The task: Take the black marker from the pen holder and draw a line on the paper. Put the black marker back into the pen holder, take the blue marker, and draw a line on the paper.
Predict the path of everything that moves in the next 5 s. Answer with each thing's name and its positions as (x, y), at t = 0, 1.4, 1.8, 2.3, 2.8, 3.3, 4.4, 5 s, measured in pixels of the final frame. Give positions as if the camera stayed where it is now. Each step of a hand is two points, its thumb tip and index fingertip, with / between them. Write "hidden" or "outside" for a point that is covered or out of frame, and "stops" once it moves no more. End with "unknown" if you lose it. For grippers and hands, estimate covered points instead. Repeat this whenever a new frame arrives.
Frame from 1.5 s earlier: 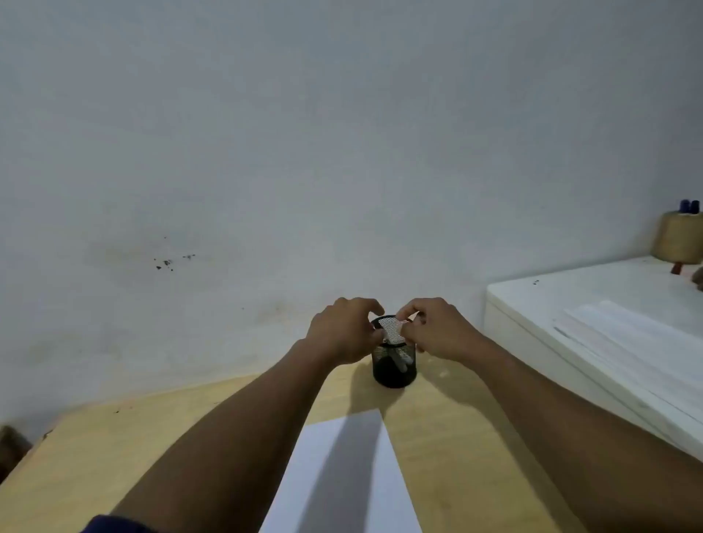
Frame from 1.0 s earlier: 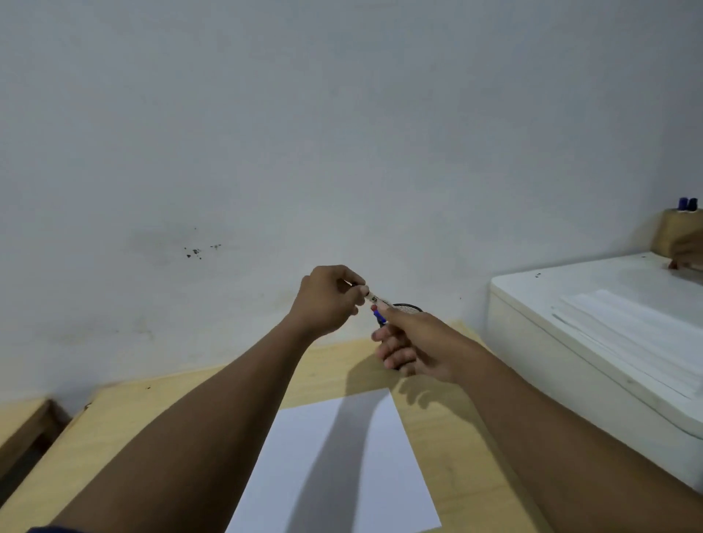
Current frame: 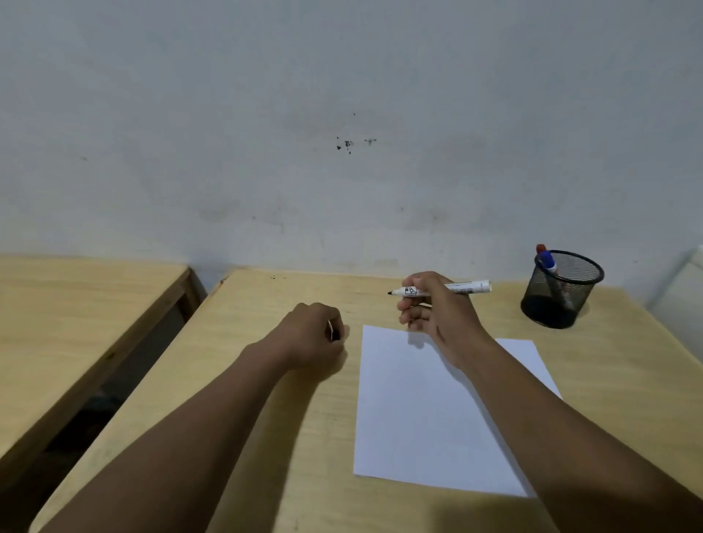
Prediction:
black marker: (442, 289) (414, 308) (446, 288) (494, 283) (539, 280) (578, 259) (556, 277) (556, 277)
blue marker: (555, 277) (555, 277) (555, 277) (555, 277) (555, 277) (555, 277) (560, 265) (569, 244)
black marker cap: hidden (340, 340) (376, 315) (428, 278) (493, 266) hidden (544, 250) (544, 250)
blue marker cap: (546, 259) (546, 259) (546, 259) (546, 259) (546, 259) (546, 259) (551, 249) (552, 219)
left hand: (337, 341)/(341, 343) (375, 367)/(363, 322) (346, 334)/(344, 335) (432, 271)/(429, 275) (507, 253)/(496, 268) (593, 222)/(578, 232) (555, 255)/(562, 236) (567, 200)/(556, 212)
right hand: (415, 286)/(406, 288) (379, 317)/(385, 321) (410, 283)/(414, 283) (478, 275)/(473, 283) (530, 258)/(516, 274) outside/(632, 296) (614, 284)/(584, 307) (598, 251)/(552, 282)

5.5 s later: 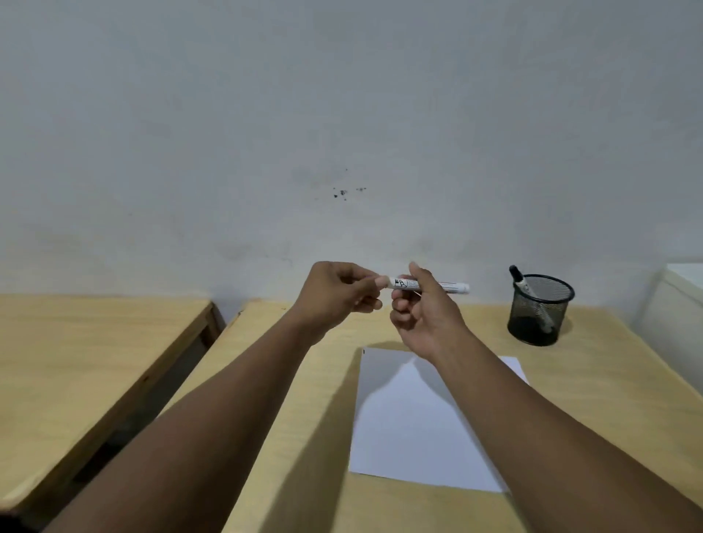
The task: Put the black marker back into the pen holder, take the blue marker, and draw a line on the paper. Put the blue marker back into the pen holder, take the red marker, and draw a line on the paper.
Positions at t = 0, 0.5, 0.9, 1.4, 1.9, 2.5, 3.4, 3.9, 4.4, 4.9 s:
blue marker: (423, 287) (412, 315) (407, 327) (398, 334) (397, 334) (427, 304) (513, 294) (536, 277) (532, 300) (532, 300)
red marker: hidden hidden hidden hidden hidden hidden hidden hidden (521, 291) (503, 256)
blue marker cap: (411, 302) (319, 354) (333, 361) (336, 359) (337, 359) (383, 333) (471, 284) (520, 257) (518, 280) (518, 280)
red marker cap: hidden hidden hidden hidden hidden hidden hidden hidden (511, 278) (480, 236)
left hand: (381, 281)/(377, 288) (322, 358)/(319, 361) (347, 364)/(338, 360) (373, 373)/(350, 342) (372, 374)/(349, 344) (341, 331)/(335, 328) (463, 283)/(464, 283) (514, 254)/(516, 252) (521, 258)/(517, 268) (489, 219)/(491, 229)
right hand: (405, 265)/(400, 281) (379, 317)/(380, 320) (378, 335)/(381, 337) (366, 337)/(375, 343) (367, 343)/(375, 349) (403, 298)/(398, 300) (492, 279)/(490, 291) (566, 274)/(553, 293) (549, 293)/(542, 304) (512, 268)/(497, 288)

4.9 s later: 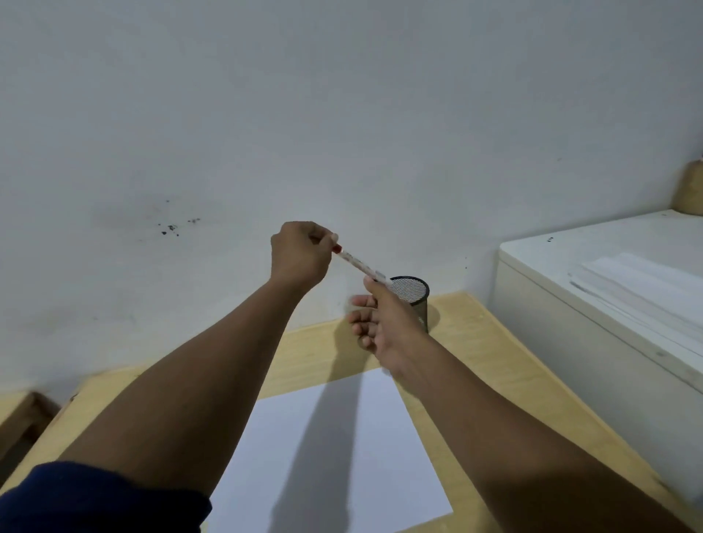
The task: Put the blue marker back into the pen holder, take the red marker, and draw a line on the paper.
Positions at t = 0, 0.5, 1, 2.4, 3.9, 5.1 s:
red marker: (360, 266) (251, 337) (222, 347) (261, 374) (314, 317) (389, 285)
red marker cap: (335, 248) (208, 348) hidden (203, 421) (255, 328) hidden
left hand: (331, 234)/(336, 243) (202, 345)/(203, 351) (177, 377)/(183, 391) (235, 429)/(216, 394) (246, 328)/(253, 332) (359, 264)/(354, 269)
right hand: (362, 281)/(353, 304) (235, 329)/(233, 346) (200, 346)/(197, 366) (232, 394)/(241, 399) (290, 310)/(287, 326) (418, 285)/(413, 294)

